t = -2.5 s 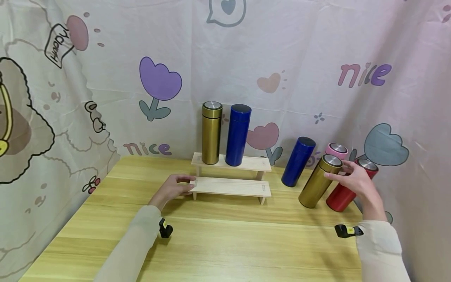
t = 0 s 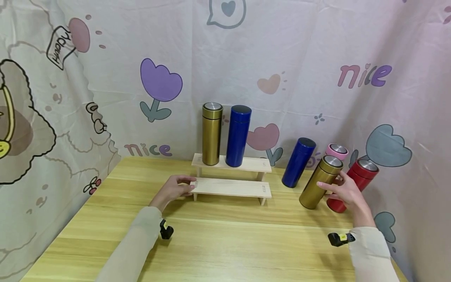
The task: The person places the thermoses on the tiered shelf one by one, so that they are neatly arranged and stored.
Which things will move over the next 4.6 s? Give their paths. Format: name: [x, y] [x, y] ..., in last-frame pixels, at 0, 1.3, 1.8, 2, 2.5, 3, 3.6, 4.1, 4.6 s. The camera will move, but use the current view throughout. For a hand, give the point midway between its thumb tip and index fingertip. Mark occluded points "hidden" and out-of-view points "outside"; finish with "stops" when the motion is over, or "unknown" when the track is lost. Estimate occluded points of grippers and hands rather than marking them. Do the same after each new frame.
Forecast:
gold thermos: [321, 182] [313, 178] [309, 176] [309, 175] [305, 171] [303, 169] [301, 164] [299, 161] [298, 157]
right hand: [323, 177] [317, 171] [312, 169] [310, 168] [306, 164] [304, 162] [301, 157] [300, 153] [297, 148]

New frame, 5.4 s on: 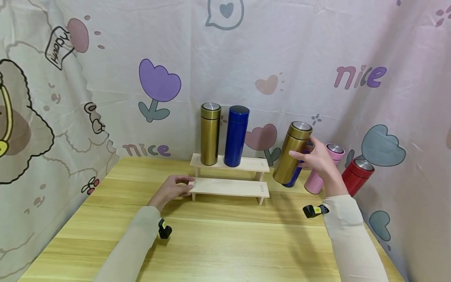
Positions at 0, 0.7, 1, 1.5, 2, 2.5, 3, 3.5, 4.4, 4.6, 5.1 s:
gold thermos: [292, 153] [290, 148] [288, 147] [283, 145] [279, 142] [275, 141] [273, 140] [269, 140] [265, 139] stops
right hand: [293, 143] [290, 139] [288, 138] [283, 135] [279, 133] [275, 131] [273, 131] [269, 130] [264, 130] stops

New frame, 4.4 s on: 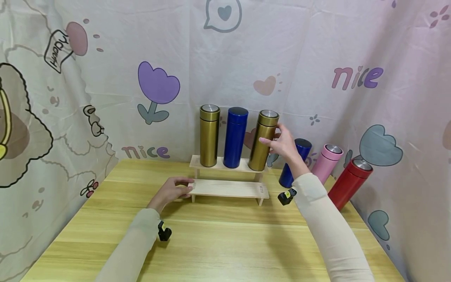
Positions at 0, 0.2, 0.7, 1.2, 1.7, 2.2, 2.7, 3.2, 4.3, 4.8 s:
right hand: [262, 131] [262, 131] [261, 130] [260, 131] [260, 131] [259, 132] [260, 131] [260, 131] [285, 134] [299, 139]

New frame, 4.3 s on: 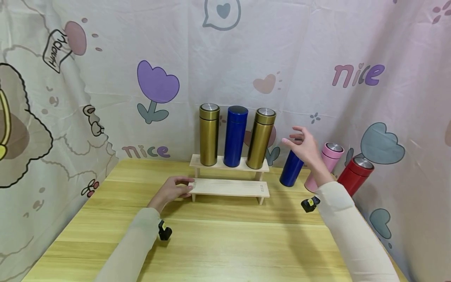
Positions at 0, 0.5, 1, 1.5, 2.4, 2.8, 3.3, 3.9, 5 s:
right hand: [285, 133] [299, 137] [307, 144] [303, 155] [296, 163] [294, 166] [292, 165] [292, 163] [289, 161]

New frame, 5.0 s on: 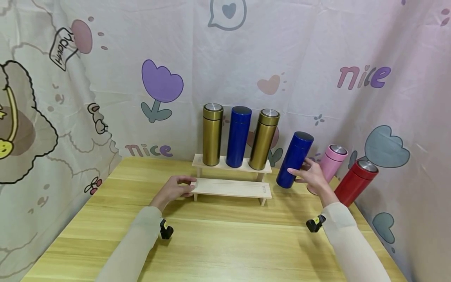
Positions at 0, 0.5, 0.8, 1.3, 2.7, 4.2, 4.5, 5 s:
blue thermos: [295, 160] [294, 160] [294, 159] [292, 160] [284, 160] [275, 160] [271, 160] [262, 160]
right hand: [292, 162] [292, 163] [291, 163] [289, 163] [281, 164] [271, 163] [267, 164] [257, 164]

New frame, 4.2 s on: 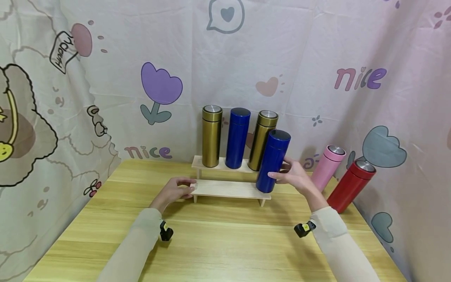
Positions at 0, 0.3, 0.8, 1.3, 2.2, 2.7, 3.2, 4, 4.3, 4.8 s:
blue thermos: [273, 161] [270, 161] [261, 161] [253, 162] [237, 162] [231, 163] [223, 164] [217, 164] [215, 165] [212, 165]
right hand: [269, 164] [266, 164] [256, 164] [248, 165] [231, 166] [224, 168] [218, 170] [212, 169] [210, 170] [206, 169]

